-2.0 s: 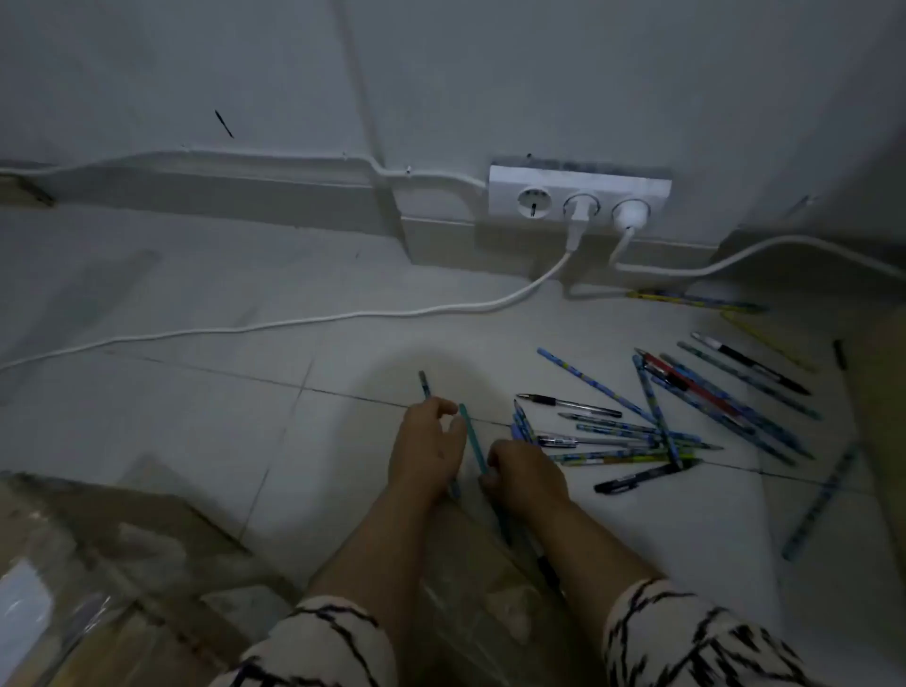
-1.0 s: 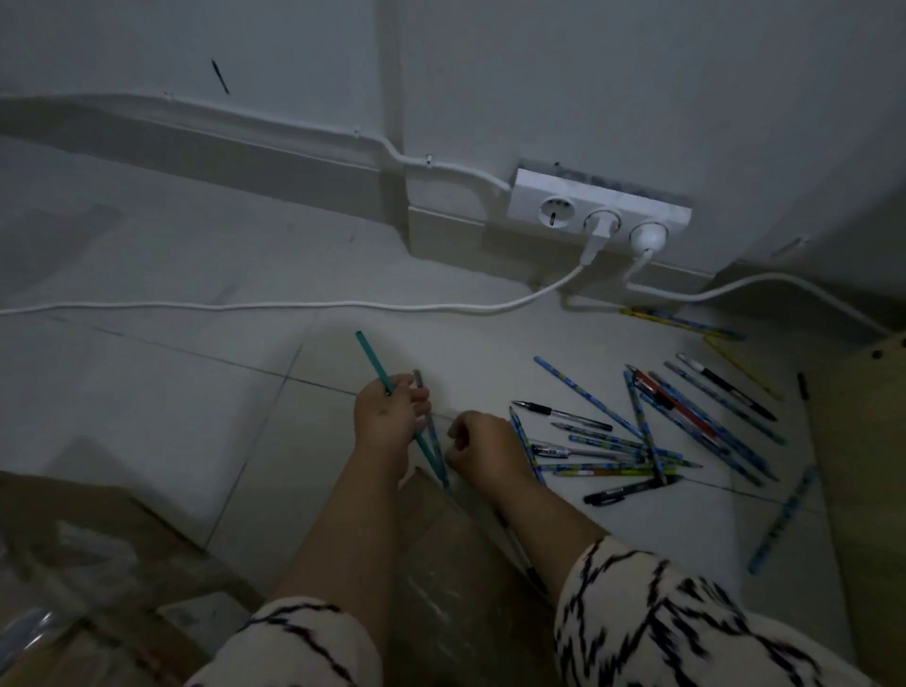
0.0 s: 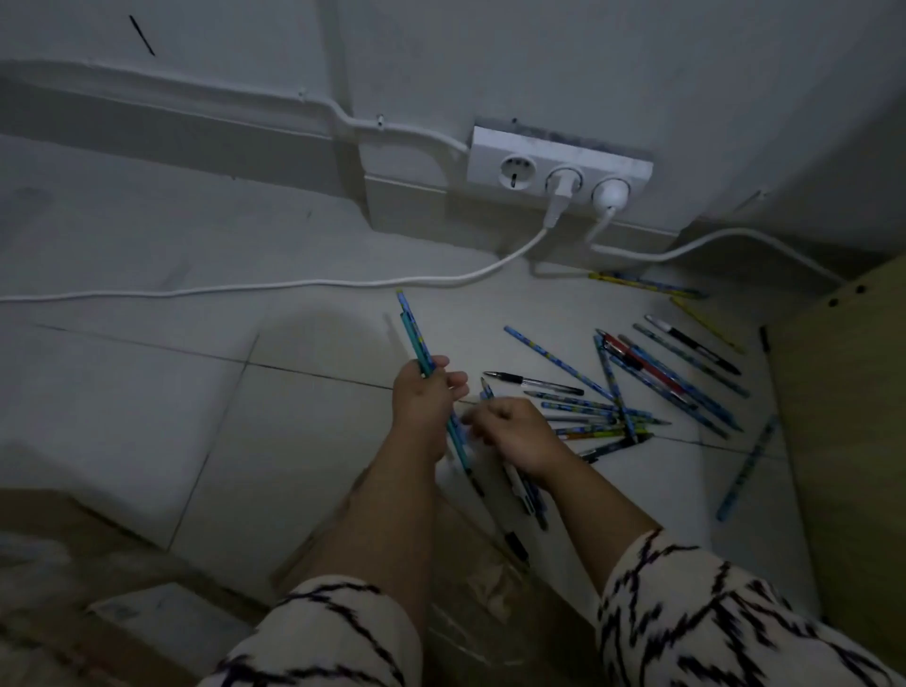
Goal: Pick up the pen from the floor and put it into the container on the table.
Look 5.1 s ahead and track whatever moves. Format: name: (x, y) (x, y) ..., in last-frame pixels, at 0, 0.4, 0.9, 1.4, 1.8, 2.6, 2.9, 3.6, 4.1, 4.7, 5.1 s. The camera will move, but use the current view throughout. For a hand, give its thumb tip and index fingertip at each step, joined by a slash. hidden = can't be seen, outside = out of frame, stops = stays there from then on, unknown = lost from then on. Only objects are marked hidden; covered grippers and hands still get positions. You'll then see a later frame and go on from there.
bunch of pens and pencils: (435, 385) (449, 401) (498, 426) (492, 438) (465, 427) (454, 436) (467, 436) (482, 438) (498, 439) (524, 446) (519, 448)
white pen with black grip: (503, 528) (481, 497) (513, 410) hidden hidden hidden hidden hidden hidden hidden hidden
blue and white pen: (518, 486) (518, 486) (522, 476) (524, 468) (526, 463) (521, 443) (498, 433) hidden hidden hidden hidden
white gel pen: (569, 421) (569, 421) (569, 421) (569, 421) (569, 421) (569, 421) (569, 421) (535, 432) (534, 408) hidden hidden
black pen: (612, 448) (612, 448) (612, 448) (612, 448) (612, 448) (612, 448) (612, 448) (612, 448) (612, 448) (595, 466) (579, 428)
left hand: (434, 368)/(448, 362) (450, 387)/(463, 381) (509, 405)/(524, 397) (493, 400)/(499, 401) (470, 406)/(473, 409) (458, 418)/(461, 415) (487, 413)/(487, 420) (502, 430)/(501, 427) (520, 416)/(505, 420) (540, 409)/(508, 419) (523, 412)/(517, 426)
right hand: (469, 411)/(458, 425) (502, 502)/(498, 491) (499, 396)/(495, 392) (538, 442)/(539, 449) (510, 497)/(531, 504) (523, 467)/(529, 473) (490, 465)/(497, 465) (556, 424)/(539, 405) (544, 408)/(531, 401) (602, 458)/(586, 445) (569, 419)/(572, 411)

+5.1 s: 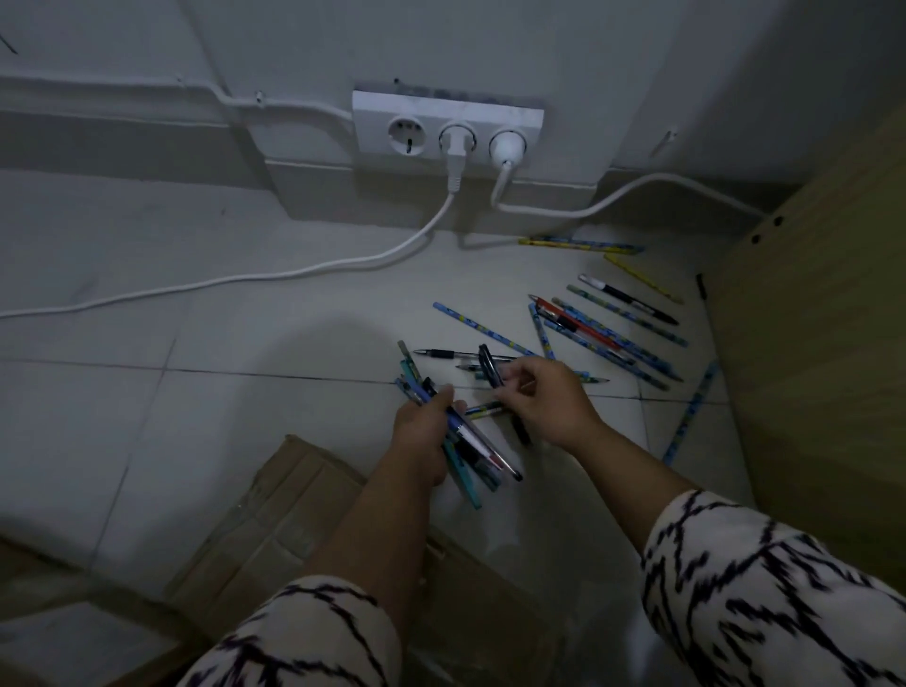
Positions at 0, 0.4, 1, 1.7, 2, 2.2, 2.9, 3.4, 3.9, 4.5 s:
bunch of pens and pencils: (453, 424) (447, 420) (421, 407) (425, 409) (442, 408) (457, 409) (535, 382) (545, 407) (545, 381) hidden
black pen: (503, 394) (469, 410) hidden hidden hidden hidden hidden hidden hidden hidden
clear pen with black grip: (464, 356) (464, 356) (456, 361) (429, 385) hidden hidden hidden hidden hidden hidden
left hand: (451, 386)/(451, 402) (451, 375)/(453, 391) (424, 374)/(426, 386) (405, 365)/(422, 374) (461, 372)/(457, 381) (468, 374)/(465, 382) (553, 384)/(551, 360) (557, 442)/(569, 397) (557, 423)/(557, 378) unknown
right hand: (495, 387)/(499, 379) (452, 396)/(451, 391) (481, 370)/(460, 363) (440, 388)/(433, 364) (459, 398)/(450, 398) (464, 393)/(465, 421) (529, 432)/(527, 373) (529, 441)/(534, 389) (531, 435)/(533, 386) unknown

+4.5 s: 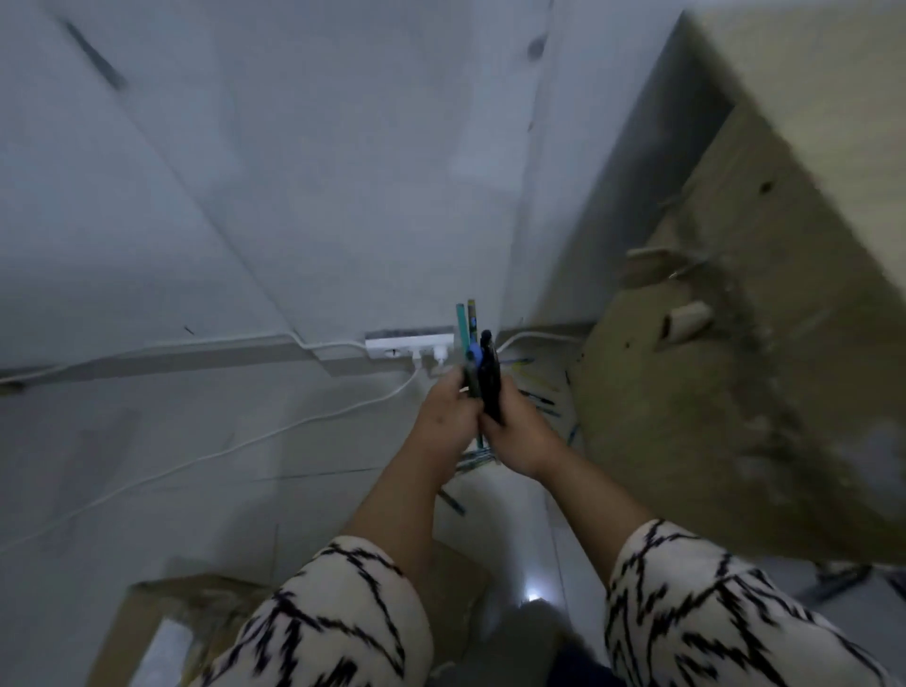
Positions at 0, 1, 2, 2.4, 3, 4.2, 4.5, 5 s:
bunch of pens and pencils: (480, 368) outside outside outside outside outside outside outside
left hand: (481, 409)/(500, 377) outside outside outside outside outside outside outside
right hand: (471, 408)/(475, 371) outside outside outside outside outside outside outside

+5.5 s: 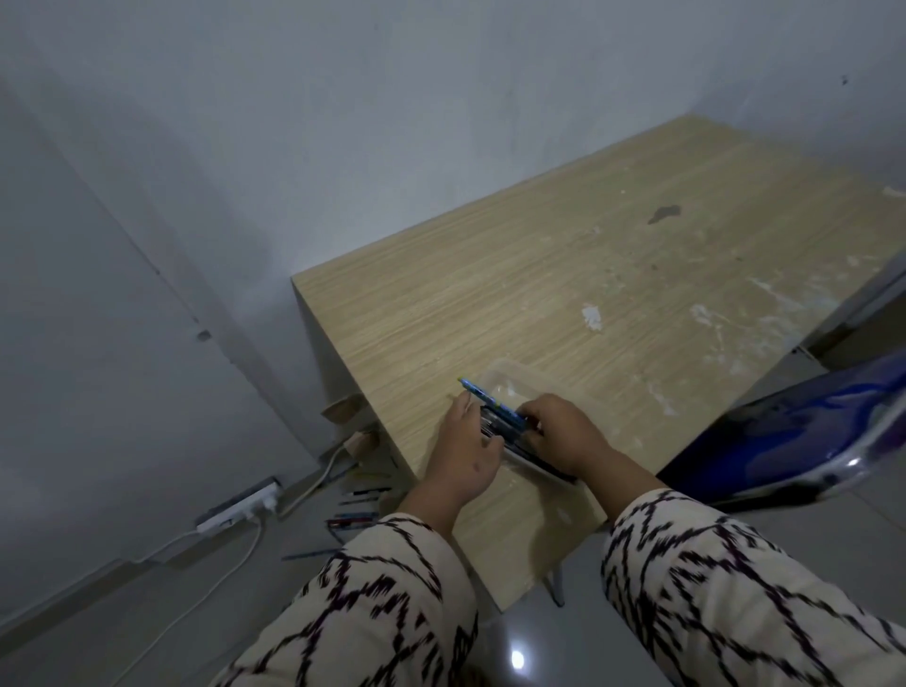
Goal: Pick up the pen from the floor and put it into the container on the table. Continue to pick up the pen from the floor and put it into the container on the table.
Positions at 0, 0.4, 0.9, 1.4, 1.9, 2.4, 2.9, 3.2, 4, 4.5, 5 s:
bunch of pens and pencils: (510, 422) (507, 422) (544, 435) (544, 435) hidden hidden hidden hidden hidden hidden hidden
blue patterned pencil: hidden hidden hidden hidden hidden (308, 634) (308, 634) (294, 629) (281, 638) (284, 636) (279, 613)
blue patterned pencil: hidden hidden hidden hidden hidden (312, 624) (312, 624) (312, 624) (298, 618) (303, 614) (300, 598)
left hand: (499, 429)/(479, 393) (487, 416)/(473, 390) (427, 436)/(419, 410) (263, 550)/(259, 526) (268, 624)/(261, 607) (297, 615)/(291, 607) (305, 619)/(299, 618) (302, 618)/(294, 618) (280, 623)/(285, 620) (288, 622)/(289, 618) (288, 595)/(295, 593)
right hand: (526, 427)/(515, 411) (519, 438)/(514, 413) (439, 407)/(433, 379) (305, 521)/(302, 499) (297, 581)/(292, 573) (316, 585)/(313, 584) (332, 607)/(332, 607) (321, 622)/(326, 618) (303, 628)/(317, 628) (319, 612)/(321, 610) (296, 582)/(288, 583)

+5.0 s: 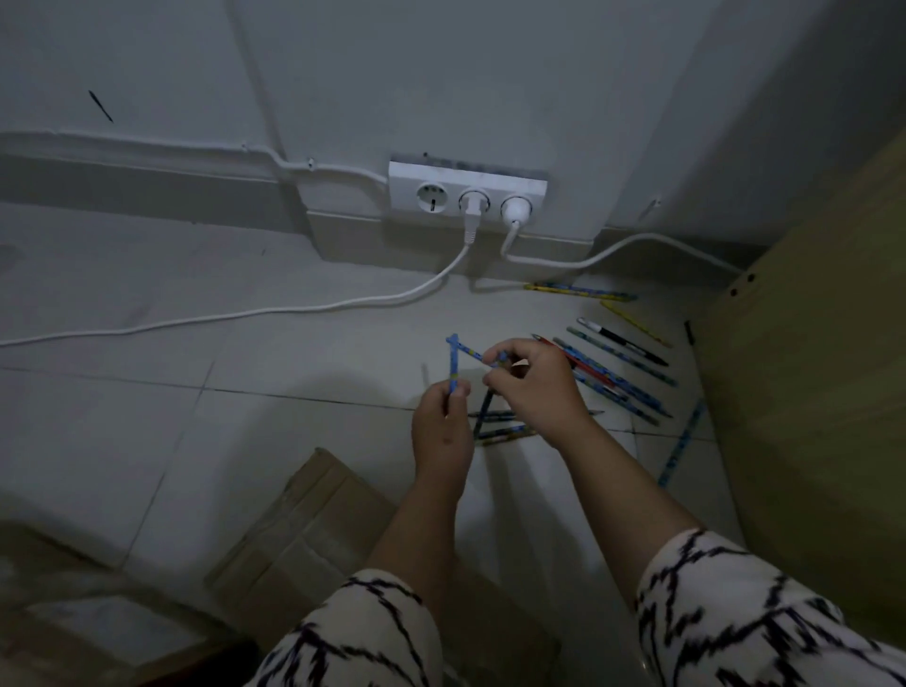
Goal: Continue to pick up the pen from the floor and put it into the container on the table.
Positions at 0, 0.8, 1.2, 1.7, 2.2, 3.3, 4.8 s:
bunch of patterned pencils: hidden (522, 468) (533, 448) (525, 447) (498, 445) (449, 457) (441, 458)
blue patterned pencil: (552, 390) (553, 393) (552, 394) (536, 402) (468, 434) hidden hidden
yellow patterned pencil: (531, 434) (531, 434) (531, 434) (531, 434) (531, 434) (556, 437) hidden
left hand: (460, 382)/(472, 390) (543, 456)/(540, 439) (544, 433)/(545, 425) (534, 431)/(536, 426) (501, 426)/(505, 421) (454, 438)/(455, 430) (453, 443)/(450, 438)
right hand: (489, 370)/(480, 360) (562, 444)/(572, 444) (568, 432)/(583, 435) (569, 436)/(564, 436) (524, 468)/(521, 456) (530, 448)/(537, 445) (497, 464)/(504, 456)

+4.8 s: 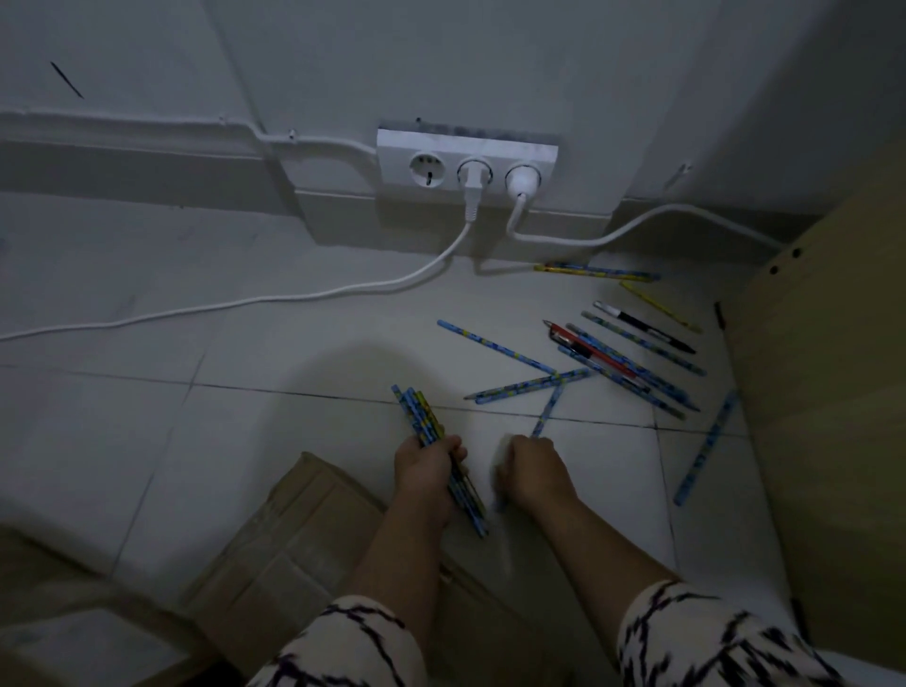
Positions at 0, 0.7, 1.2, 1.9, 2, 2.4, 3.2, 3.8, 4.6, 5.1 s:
bunch of patterned pencils: (442, 459) (475, 463) (451, 454) (435, 450) (436, 451) (442, 450) (446, 449) (451, 424) (464, 436) (476, 443)
blue patterned pencil: (538, 429) (477, 442) hidden hidden hidden hidden hidden hidden hidden hidden
blue patterned pencil: (532, 387) (532, 387) (532, 387) (532, 387) (529, 384) (524, 382) (520, 394) (450, 415) hidden hidden
blue patterned pencil: (524, 384) (524, 384) (524, 384) (524, 384) (524, 384) (524, 384) (524, 384) (524, 384) (538, 403) (471, 433)
left hand: (455, 442)/(452, 437) (486, 441)/(490, 444) (469, 441)/(467, 437) (440, 428)/(447, 427) (440, 429)/(446, 426) (457, 436)/(456, 431) (464, 434)/(460, 428) (456, 399)/(456, 402) (477, 422)/(471, 415) (486, 420)/(478, 414)
right hand: (503, 463)/(511, 454) (497, 462)/(496, 454) (517, 419)/(503, 399) (534, 413)/(520, 376) (534, 409)/(519, 379) (544, 405)/(528, 375) (547, 398)/(529, 374) (465, 409)/(458, 406) (529, 416)/(541, 398) (492, 451)/(481, 446)

